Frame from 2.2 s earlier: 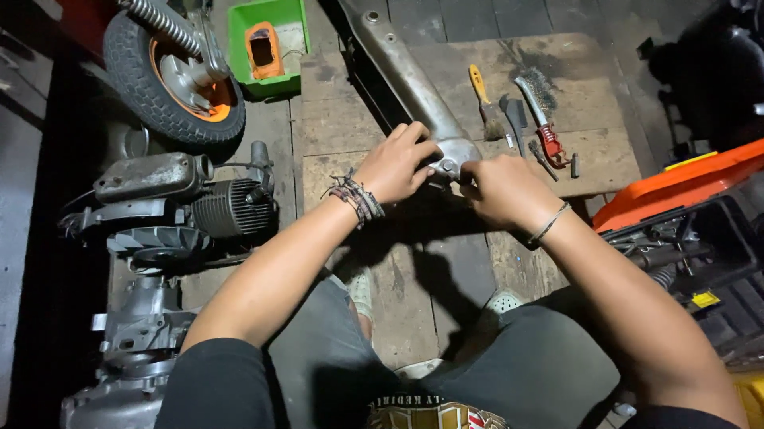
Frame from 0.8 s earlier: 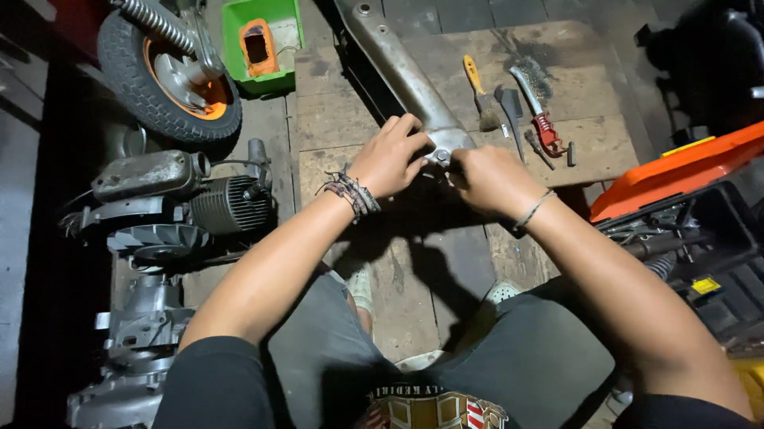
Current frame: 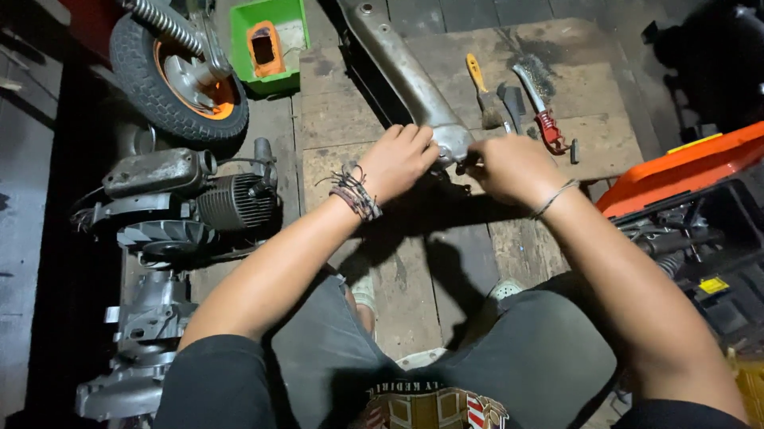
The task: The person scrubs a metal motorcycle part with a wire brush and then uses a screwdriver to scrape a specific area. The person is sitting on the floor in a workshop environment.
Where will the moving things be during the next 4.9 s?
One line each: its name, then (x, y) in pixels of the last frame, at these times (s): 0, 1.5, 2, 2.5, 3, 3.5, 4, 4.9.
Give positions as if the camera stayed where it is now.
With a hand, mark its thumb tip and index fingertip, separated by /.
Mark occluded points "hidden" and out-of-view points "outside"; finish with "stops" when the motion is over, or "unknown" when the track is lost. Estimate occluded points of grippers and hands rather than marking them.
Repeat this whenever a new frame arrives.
left hand: (427, 154)/(430, 147) (419, 162)/(422, 147) (419, 163)/(422, 147) (422, 162)/(421, 147) (424, 161)/(422, 148) (420, 160)/(425, 143) (450, 147)/(454, 124) (442, 118)/(441, 105)
right hand: (473, 175)/(470, 159) (482, 171)/(480, 158) (475, 166)/(476, 158) (468, 156)/(469, 151) (466, 162)/(471, 159) (487, 142)/(488, 137) (518, 149)/(515, 141) (472, 139)/(470, 138)

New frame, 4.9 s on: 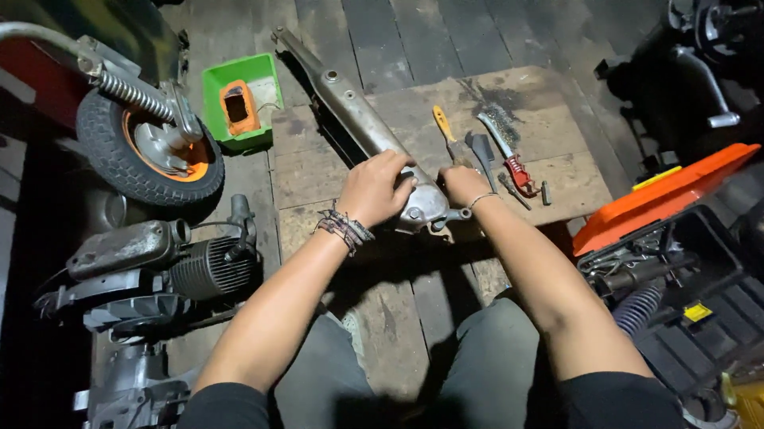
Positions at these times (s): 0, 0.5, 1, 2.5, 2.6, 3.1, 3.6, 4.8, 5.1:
long silver metal motorcycle part: (368, 133) (368, 131) (365, 128) (360, 164) (362, 164) (363, 150) (366, 145) stops
yellow-handled brush: (449, 136) (449, 136) (449, 136) (447, 164) (454, 163) (460, 167) (470, 155) (494, 137) (496, 148)
left hand: (412, 182)/(410, 170) (403, 182)/(402, 167) (389, 181)/(388, 162) (441, 211)/(437, 189) (412, 208)/(412, 179) (375, 204)/(375, 184) (389, 213)/(388, 192) (397, 211)/(394, 198) (396, 209)/(393, 197)
right hand: (447, 187)/(445, 185) (458, 164)/(459, 151) (460, 161)/(466, 157) (433, 222)/(436, 211) (435, 208)/(441, 201) (426, 210)/(435, 199) (419, 204)/(430, 191) (465, 177)/(471, 172) (478, 175)/(480, 171)

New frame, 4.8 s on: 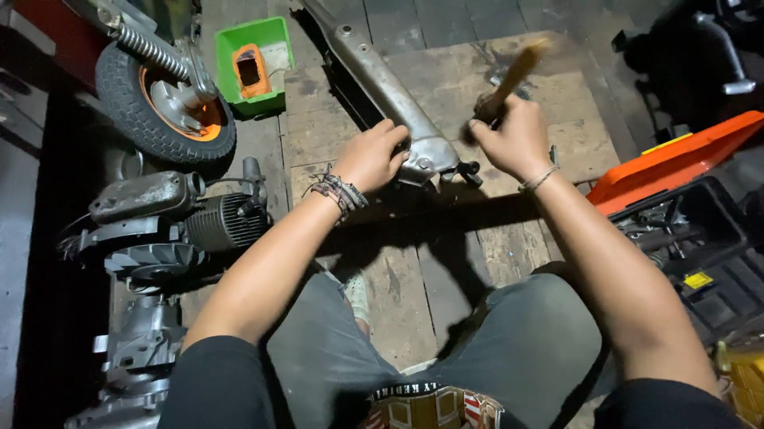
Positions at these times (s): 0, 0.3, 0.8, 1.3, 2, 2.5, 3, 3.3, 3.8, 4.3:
yellow-handled brush: (505, 88) (506, 100) (475, 104) (471, 99) (459, 100) (457, 93) (513, 85) (503, 99) (470, 110) (464, 122)
left hand: (406, 157)/(403, 145) (406, 155)/(403, 143) (398, 165)/(399, 146) (398, 165)/(399, 132) (384, 155)/(394, 125) (391, 154)/(396, 125) (403, 166)/(400, 146) (409, 168)/(399, 148) stops
right hand: (474, 124)/(481, 120) (487, 124)/(489, 120) (422, 137)/(428, 134) (445, 116)/(452, 110) (435, 131)/(438, 118) (423, 125)/(429, 122) (467, 119)/(469, 114) (459, 123)/(464, 114) (441, 145)/(444, 136) (433, 150)/(436, 138)

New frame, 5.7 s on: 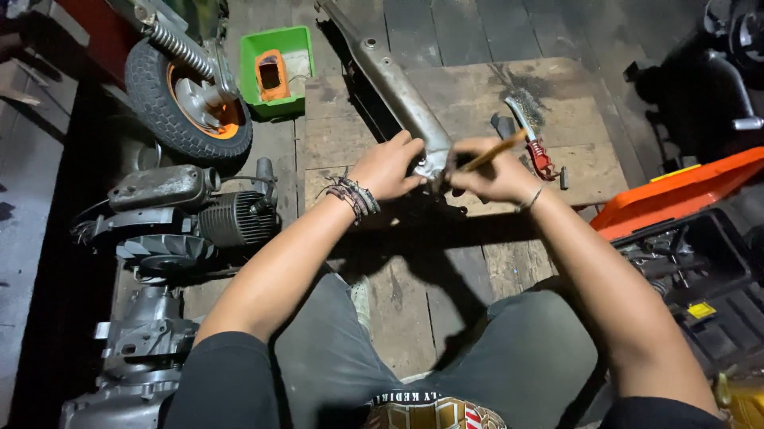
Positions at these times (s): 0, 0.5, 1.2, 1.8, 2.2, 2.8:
yellow-handled brush: (482, 158) (516, 130) (502, 135) (500, 132) (511, 135) (515, 130)
right hand: (456, 162)/(458, 160) (471, 144)/(476, 136) (464, 140)/(470, 133) (467, 149)/(480, 143) (475, 148)/(480, 141) (468, 150)/(469, 150)

